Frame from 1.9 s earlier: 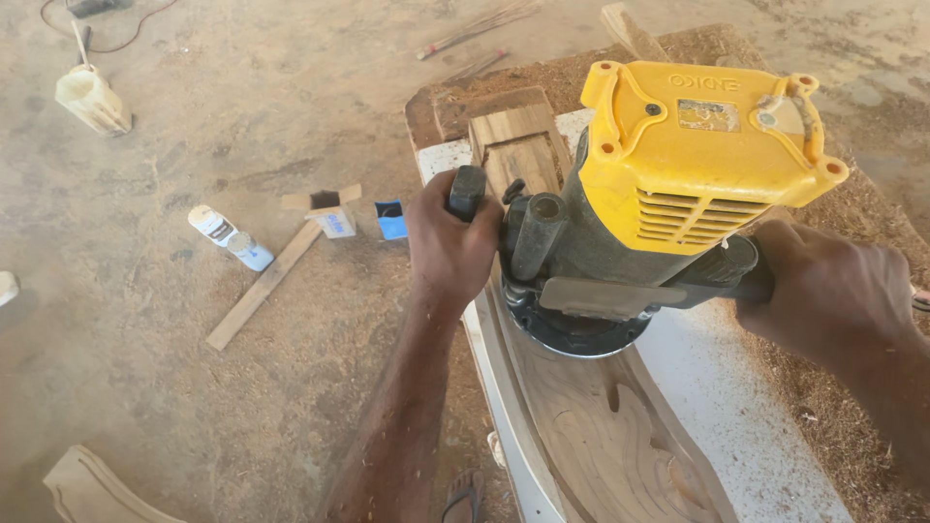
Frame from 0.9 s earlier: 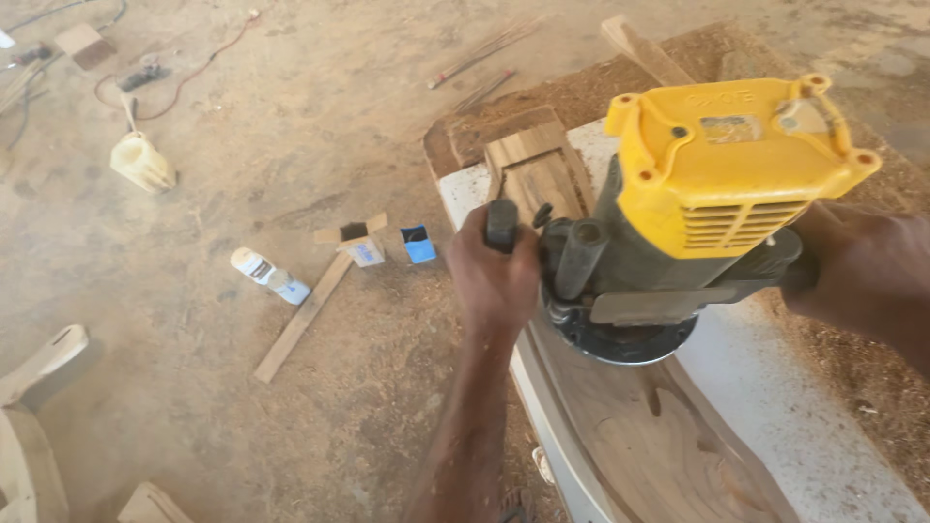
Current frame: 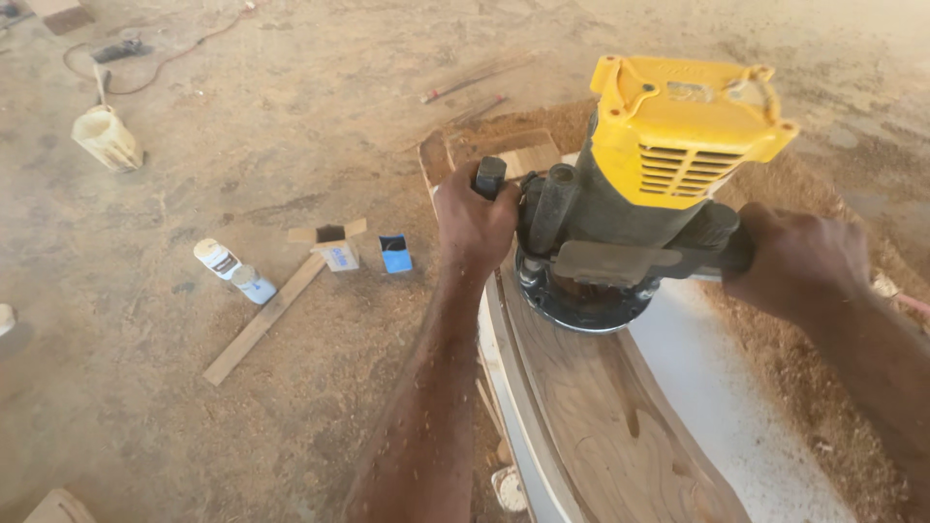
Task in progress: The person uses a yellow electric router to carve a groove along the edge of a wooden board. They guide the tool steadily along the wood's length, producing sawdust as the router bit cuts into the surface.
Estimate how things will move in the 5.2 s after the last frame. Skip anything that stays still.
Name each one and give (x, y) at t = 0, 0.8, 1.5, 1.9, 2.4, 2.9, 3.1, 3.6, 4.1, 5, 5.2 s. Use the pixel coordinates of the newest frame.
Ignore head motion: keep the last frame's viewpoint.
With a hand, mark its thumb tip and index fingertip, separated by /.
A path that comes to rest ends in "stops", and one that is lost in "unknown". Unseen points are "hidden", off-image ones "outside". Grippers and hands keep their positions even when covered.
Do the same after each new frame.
yellow and black electric router: (635, 200) (627, 190) (645, 219) (654, 240) (650, 211) (673, 243) (671, 244) (644, 215) (637, 200) (613, 187) (616, 188)
left hand: (507, 184)/(500, 181) (504, 172)/(497, 166) (511, 198)/(504, 198) (516, 217)/(508, 210) (514, 190)/(505, 184) (527, 218)/(520, 212) (528, 221)/(521, 213) (519, 193)/(510, 186) (513, 178)/(504, 168) (488, 184)/(482, 189) (490, 186)/(485, 189)
right hand: (728, 260)/(747, 246) (724, 246)/(735, 231) (737, 285)/(758, 260) (755, 304)/(772, 283) (739, 281)/(758, 249) (764, 307)/(783, 289) (763, 314)/(781, 289) (743, 282)/(764, 266) (733, 265)/(749, 248) (707, 219)/(716, 203) (713, 224)/(717, 204)

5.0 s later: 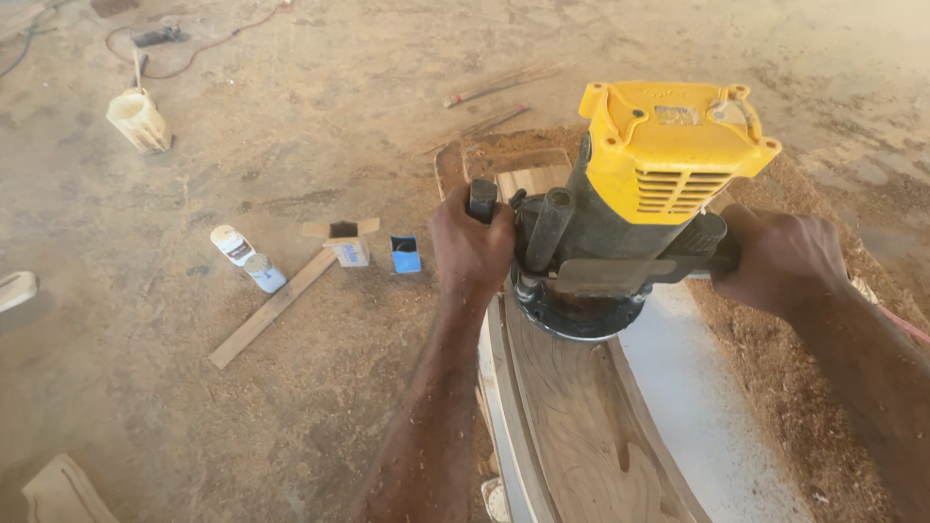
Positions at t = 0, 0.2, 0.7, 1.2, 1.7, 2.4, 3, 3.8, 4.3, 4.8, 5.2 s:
yellow and black electric router: (625, 218) (628, 219) (645, 235) (658, 250) (665, 260) (664, 267) (646, 278) (618, 285) (622, 286) (641, 290) (652, 249)
left hand: (499, 207)/(493, 211) (501, 209)/(496, 211) (511, 216)/(504, 213) (515, 229)/(507, 224) (514, 240)/(505, 229) (509, 252)/(502, 241) (497, 259)/(493, 256) (489, 269)/(483, 269) (497, 269)/(490, 267) (515, 255)/(507, 248) (525, 217)/(518, 208)
right hand: (720, 257)/(730, 241) (725, 263)/(731, 243) (737, 281)/(750, 264) (753, 298)/(766, 286) (759, 310)/(772, 299) (756, 336)/(776, 312) (739, 333)/(755, 313) (727, 321)/(740, 311) (730, 331)/(749, 321) (746, 361)/(759, 335) (743, 324)/(763, 298)

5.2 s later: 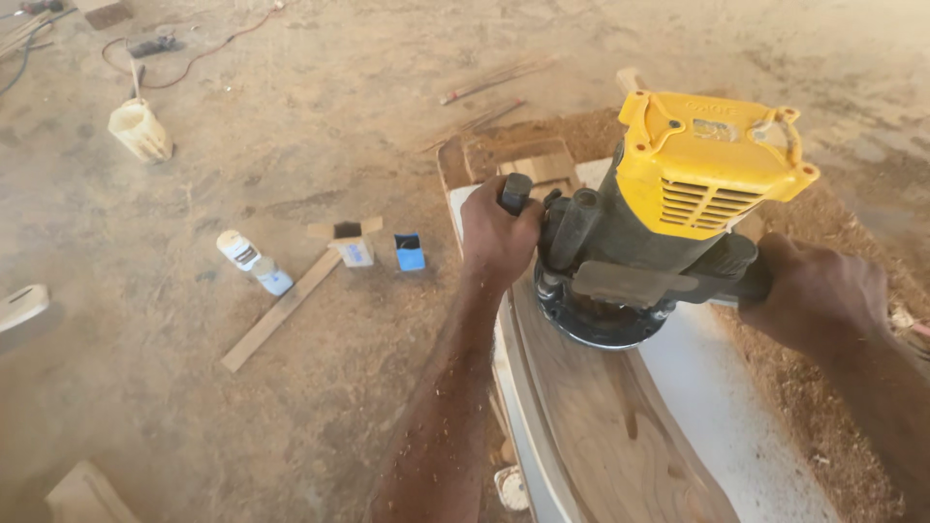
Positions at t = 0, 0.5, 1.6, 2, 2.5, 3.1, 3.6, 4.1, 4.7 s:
yellow and black electric router: (654, 228) (635, 203) (613, 220) (625, 226) (624, 227) (617, 216) (614, 217) (626, 206) (616, 198)
left hand: (530, 203)/(522, 195) (515, 181)/(509, 175) (492, 201)/(486, 202) (491, 208)/(487, 210) (492, 212)/(486, 215) (487, 214)/(478, 210) (486, 209)/(479, 207) (496, 200)/(495, 204) (491, 193)/(486, 195)
right hand: (745, 296)/(764, 270) (726, 264)/(741, 243) (712, 263)/(724, 247) (718, 269)/(731, 254) (725, 254)/(727, 241) (720, 252)/(721, 226) (704, 253)/(711, 230) (710, 245)/(720, 224) (704, 240)/(715, 215)

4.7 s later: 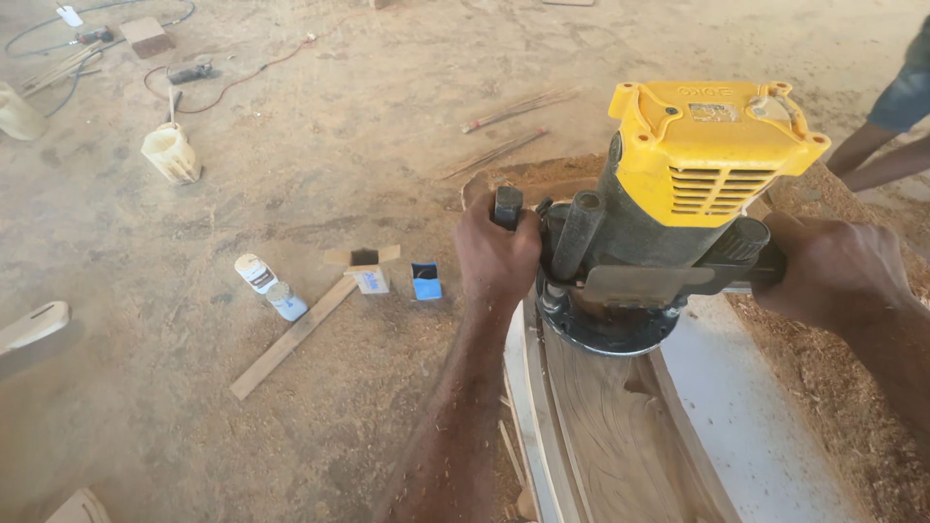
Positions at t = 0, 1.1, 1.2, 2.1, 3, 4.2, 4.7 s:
yellow and black electric router: (661, 225) (678, 230) (681, 238) (637, 283) (684, 267) (733, 244) (727, 248)
left hand: (524, 215)/(518, 217) (545, 203)/(540, 198) (550, 206)/(543, 200) (538, 230)/(526, 217) (553, 210)/(543, 211) (608, 175)/(593, 187) (631, 172)/(625, 175)
right hand: (759, 274)/(771, 247) (784, 310)/(800, 289) (789, 325)/(806, 307) (751, 342)/(767, 321) (790, 353)/(818, 342) (826, 368)/(871, 380) (800, 389)/(864, 395)

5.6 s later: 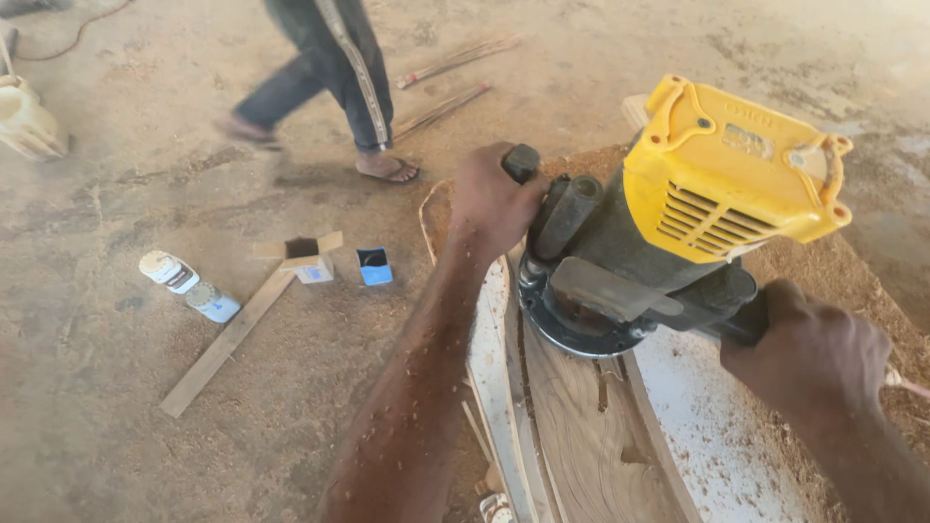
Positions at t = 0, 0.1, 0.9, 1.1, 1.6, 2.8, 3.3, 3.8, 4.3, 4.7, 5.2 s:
yellow and black electric router: (661, 232) (658, 230) (667, 225) (666, 224) (655, 223) (624, 241) (609, 256) (607, 281) (610, 297) (619, 307) (623, 326)
left hand: (540, 178)/(524, 180) (532, 179)/(518, 184) (551, 171)/(538, 169) (545, 176)/(528, 176) (525, 180)/(513, 183) (489, 213)/(479, 220) (474, 242)/(465, 258) (470, 273)/(464, 281) (474, 296)/(470, 309) (480, 308)/(477, 318) (485, 326)/(477, 333)
right hand: (734, 330)/(761, 320) (736, 328)/(762, 319) (741, 327)/(772, 326) (743, 325)/(770, 319) (740, 308)/(769, 305) (716, 292)/(736, 279) (704, 301)/(714, 273) (703, 314)/(710, 289) (708, 316)/(719, 300) (715, 322)/(722, 313) (718, 347)/(732, 341)

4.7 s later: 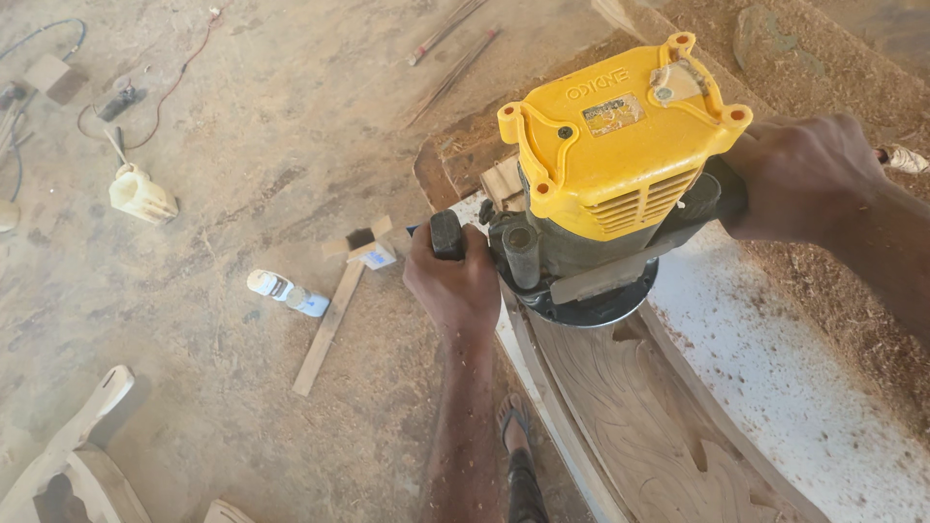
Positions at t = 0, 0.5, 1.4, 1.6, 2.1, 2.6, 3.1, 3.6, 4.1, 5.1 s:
yellow and black electric router: (606, 196) (615, 213) (624, 231) (639, 211) (624, 139) (604, 141) (619, 186) (641, 202) (604, 137) (660, 196)
left hand: (465, 229)/(466, 238) (472, 242)/(470, 251) (479, 250)/(474, 255) (485, 233)/(476, 234) (476, 164)/(469, 172) (469, 160)/(464, 169) (482, 197)/(477, 201) (494, 213)/(486, 209) (466, 152)/(459, 161) (497, 210)/(493, 208)
right hand: (725, 185)/(734, 174) (737, 211)/(754, 201) (762, 234)/(763, 216) (773, 212)/(776, 198) (747, 151)/(745, 130) (726, 145)/(739, 141) (741, 173)/(731, 164) (763, 195)/(764, 183) (712, 147)/(727, 129) (772, 197)/(778, 180)

